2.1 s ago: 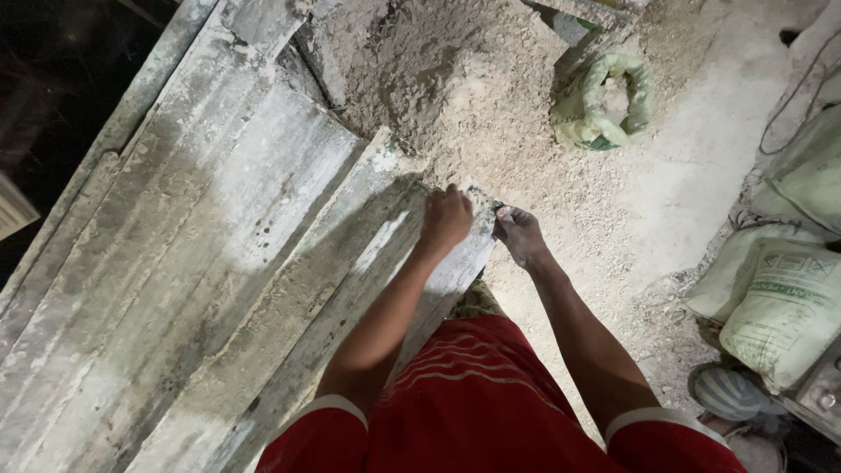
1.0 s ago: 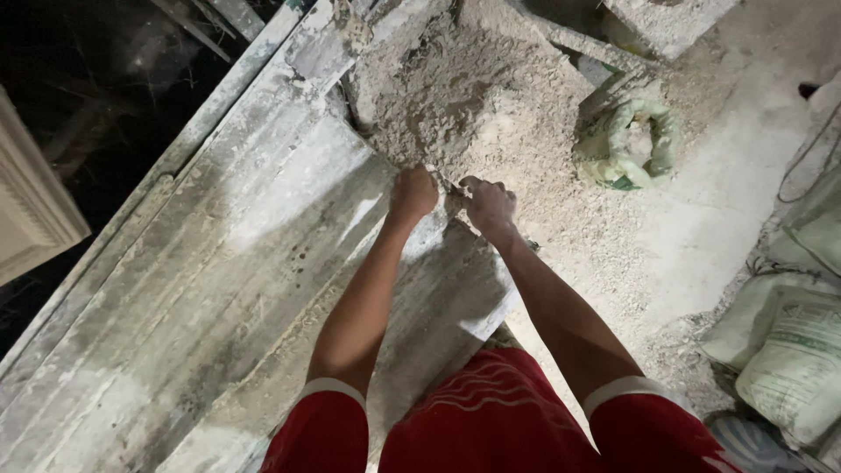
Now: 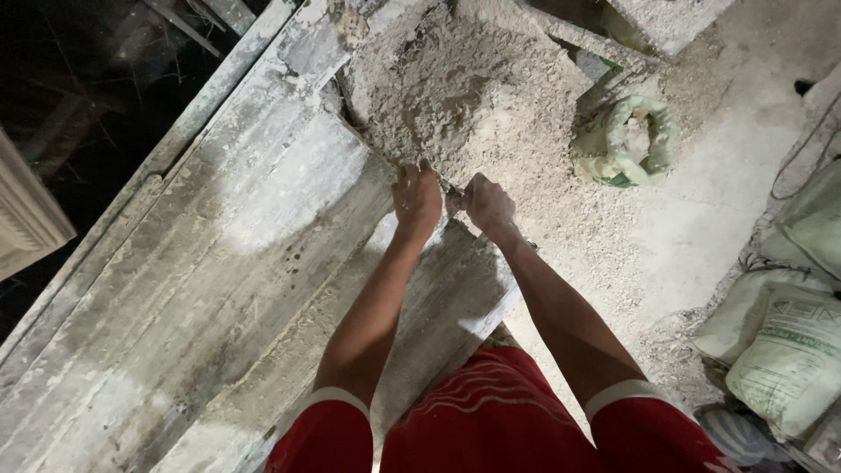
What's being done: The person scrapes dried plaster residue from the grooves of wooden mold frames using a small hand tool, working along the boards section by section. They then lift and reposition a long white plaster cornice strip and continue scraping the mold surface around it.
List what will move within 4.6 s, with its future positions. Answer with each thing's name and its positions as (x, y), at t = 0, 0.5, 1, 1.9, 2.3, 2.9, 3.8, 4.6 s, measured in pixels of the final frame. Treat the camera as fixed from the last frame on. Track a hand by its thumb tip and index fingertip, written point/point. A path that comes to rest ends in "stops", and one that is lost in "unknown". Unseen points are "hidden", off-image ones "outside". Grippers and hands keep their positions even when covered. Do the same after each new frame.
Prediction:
left hand: (430, 174)/(424, 154) (436, 173)/(427, 152) (425, 145)/(422, 136) (429, 145)/(422, 149) (427, 142)/(423, 143) (431, 164)/(432, 162) (453, 188)/(431, 167) (428, 146)/(417, 143)
right hand: (463, 193)/(468, 188) (453, 194)/(466, 190) (450, 186)/(458, 180) (459, 196)/(451, 190) (454, 188)/(455, 187) (454, 193)/(455, 201) (455, 198)/(457, 198) (457, 193)/(449, 195)

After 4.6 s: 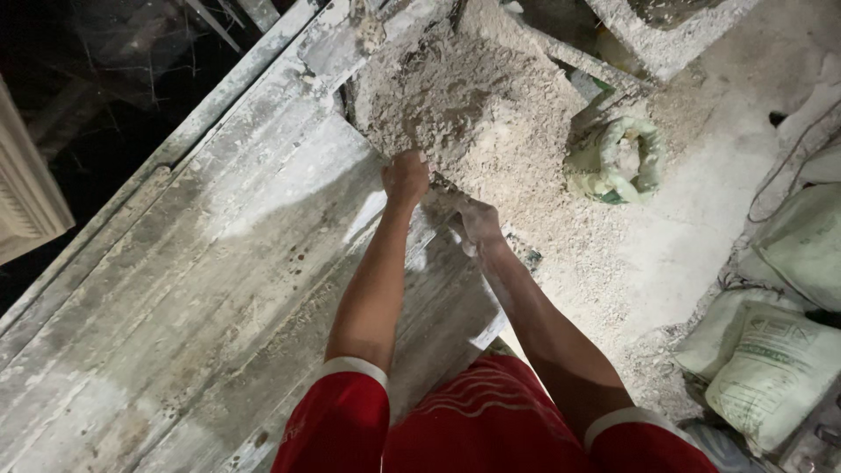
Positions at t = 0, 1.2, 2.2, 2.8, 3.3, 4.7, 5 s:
long plaster-crusted cornice mold with green inner face: (297, 344) (300, 352) outside stops
left hand: (434, 153)/(424, 150) (439, 178)/(434, 170) (512, 231)/(506, 215) (503, 240)/(492, 234) (486, 232)/(476, 223) (430, 261)/(427, 251) (369, 365)/(378, 380)
right hand: (460, 200)/(452, 202) (459, 205)/(464, 202) (531, 261)/(525, 255) (522, 254)/(512, 259) (521, 254)/(511, 257) (545, 219)/(536, 217) (440, 281)/(446, 270)

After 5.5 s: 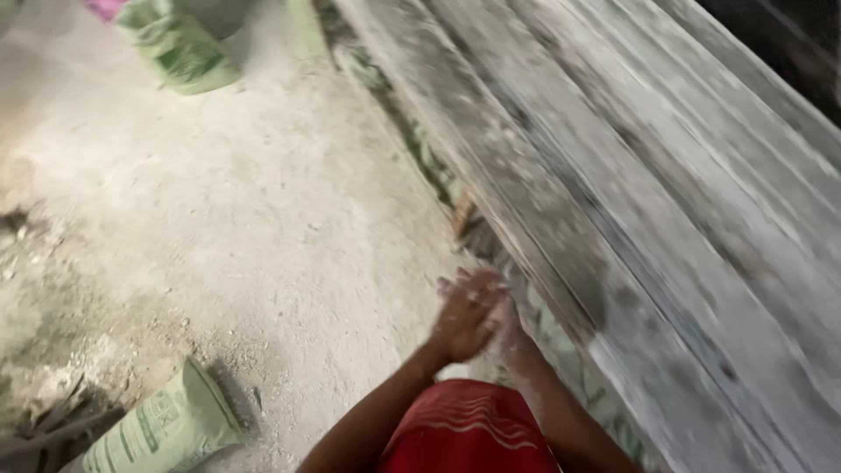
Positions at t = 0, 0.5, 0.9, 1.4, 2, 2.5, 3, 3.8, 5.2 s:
long plaster-crusted cornice mold with green inner face: (644, 210) (644, 210) (644, 210) (644, 210) (644, 210) (644, 210) (644, 210) (644, 210) (474, 8)
left hand: (495, 319)/(500, 289) (341, 137)/(360, 141) (315, 17)/(327, 23) (350, 1)/(348, 9) outside/(364, 5) outside/(354, 8) (349, 20)/(341, 31) (345, 16)/(338, 25) outside
right hand: (505, 268)/(483, 255) (362, 150)/(368, 141) outside outside outside outside outside/(378, 0) outside outside

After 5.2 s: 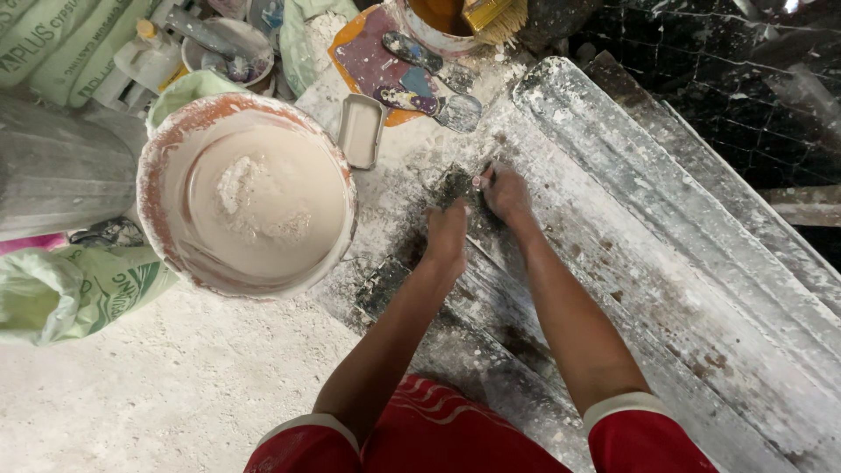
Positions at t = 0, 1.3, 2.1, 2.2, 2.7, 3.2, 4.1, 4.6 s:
long plaster-crusted cornice mold with green inner face: (637, 368) (649, 395) (652, 393) (651, 393) (649, 389) (650, 385) (647, 388) (643, 382)
left hand: (467, 205)/(433, 213) (437, 197)/(434, 203) (429, 185)/(427, 186) (425, 183)/(425, 187) (429, 190)/(428, 189) (430, 199)/(415, 194) (426, 202)/(412, 206) (430, 205)/(406, 199)
right hand: (476, 177)/(485, 179) (587, 282)/(590, 271) (578, 272)/(588, 281) (580, 272)/(587, 286) (579, 272)/(579, 258) (542, 238)/(549, 258) (541, 242)/(545, 246) (546, 240)/(547, 242)

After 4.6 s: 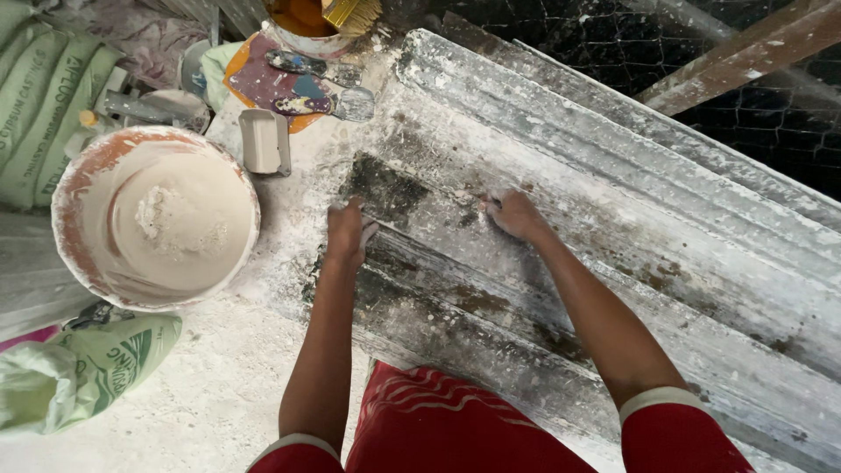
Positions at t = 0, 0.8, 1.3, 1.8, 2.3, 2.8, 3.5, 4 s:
long plaster-crusted cornice mold with green inner face: (594, 305) (594, 310) (595, 303) (596, 308) (598, 307) (595, 312) (610, 313) (607, 318)
left hand: (360, 198)/(343, 201) (371, 187)/(343, 200) (366, 202)/(345, 204) (366, 207)/(338, 207) (364, 208)/(341, 208) (382, 203)/(365, 205) (475, 223)/(476, 203) (461, 227)/(458, 200)
right hand: (480, 203)/(486, 206) (488, 205)/(495, 212) (478, 205)/(486, 204) (481, 203)/(489, 219) (481, 212)/(491, 223) (484, 210)/(488, 216) (543, 245)/(540, 221) (650, 289)/(653, 294)

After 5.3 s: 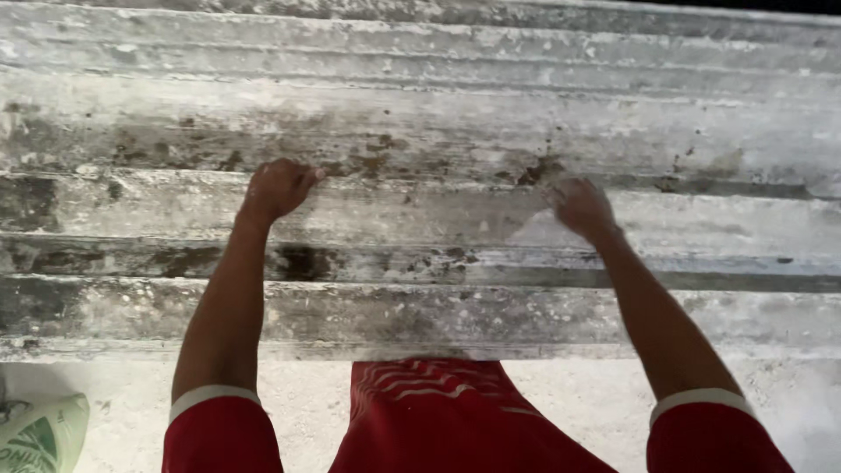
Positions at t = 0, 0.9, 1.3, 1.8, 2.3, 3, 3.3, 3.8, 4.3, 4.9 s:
long plaster-crusted cornice mold with green inner face: (427, 217) (425, 217) (427, 210) (428, 212) (433, 209) (451, 105) (450, 106) (444, 149) (454, 157) (490, 136)
left hand: (327, 169)/(313, 177) (322, 169)/(306, 183) (321, 162)/(301, 177) (321, 163)/(299, 177) (322, 155)/(310, 173) (302, 65)/(293, 73) (317, 101)/(295, 81) (318, 164)/(308, 158) (323, 182)/(312, 170) (307, 155)/(305, 154)
right hand: (544, 188)/(539, 173) (553, 183)/(566, 200) (556, 177)/(568, 194) (556, 177)/(563, 189) (565, 178)/(583, 195) (620, 71)/(627, 78) (596, 89)/(600, 96) (549, 185)/(567, 175) (549, 199)/(562, 185) (592, 163)/(596, 152)

